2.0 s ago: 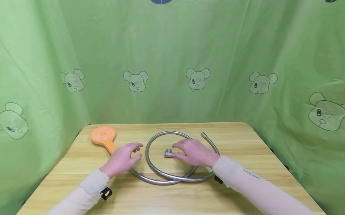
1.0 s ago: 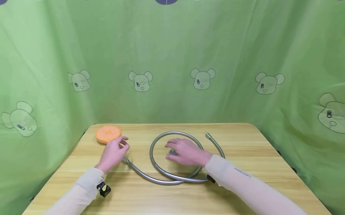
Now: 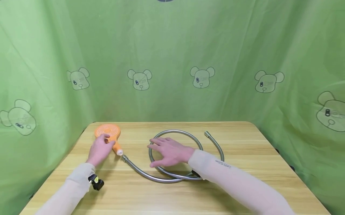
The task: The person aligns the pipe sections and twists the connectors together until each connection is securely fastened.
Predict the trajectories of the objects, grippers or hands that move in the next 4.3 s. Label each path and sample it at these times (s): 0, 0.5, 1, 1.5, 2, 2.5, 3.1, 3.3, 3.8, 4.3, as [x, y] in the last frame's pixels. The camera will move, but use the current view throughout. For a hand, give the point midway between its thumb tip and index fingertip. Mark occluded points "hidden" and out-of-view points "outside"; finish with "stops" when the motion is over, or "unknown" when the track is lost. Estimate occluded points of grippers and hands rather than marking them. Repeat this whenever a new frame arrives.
right hand: [158, 154] [151, 155] [148, 158] [145, 161] [143, 164] [146, 164] [156, 155] [157, 155] [158, 152] [149, 156]

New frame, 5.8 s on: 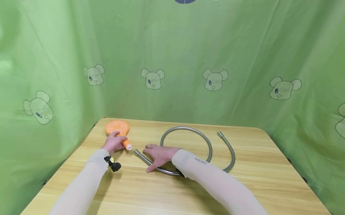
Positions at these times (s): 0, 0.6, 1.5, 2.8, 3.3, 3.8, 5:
orange shower head: [119, 130] [118, 130] [118, 130] [112, 123] [111, 122] stops
left hand: [132, 135] [132, 134] [132, 134] [128, 130] [128, 128] stops
right hand: [153, 160] [153, 159] [153, 157] [153, 152] [152, 150] [151, 147] [148, 142]

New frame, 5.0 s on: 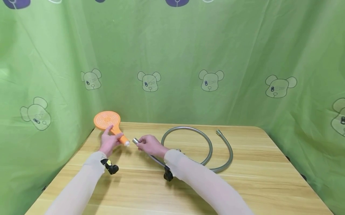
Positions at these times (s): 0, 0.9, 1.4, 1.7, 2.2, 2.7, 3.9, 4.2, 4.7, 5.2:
orange shower head: [109, 123] [107, 121] [107, 117] [107, 115] [106, 113] [104, 112] stops
left hand: [126, 129] [126, 127] [127, 124] [128, 123] [129, 122] stops

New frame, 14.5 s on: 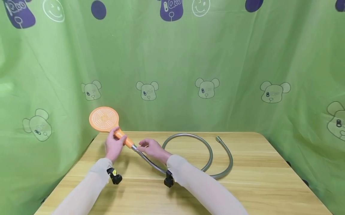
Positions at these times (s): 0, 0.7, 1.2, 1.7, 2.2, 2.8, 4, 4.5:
orange shower head: [106, 122] [108, 127] [110, 130] [111, 133] [112, 137] [112, 139] stops
left hand: [132, 131] [131, 134] [132, 137] [133, 139] [133, 142] [132, 144] [136, 135] [148, 135]
right hand: [147, 146] [153, 144] [158, 144] [165, 145] [172, 143] [178, 142] [184, 138] [189, 137]

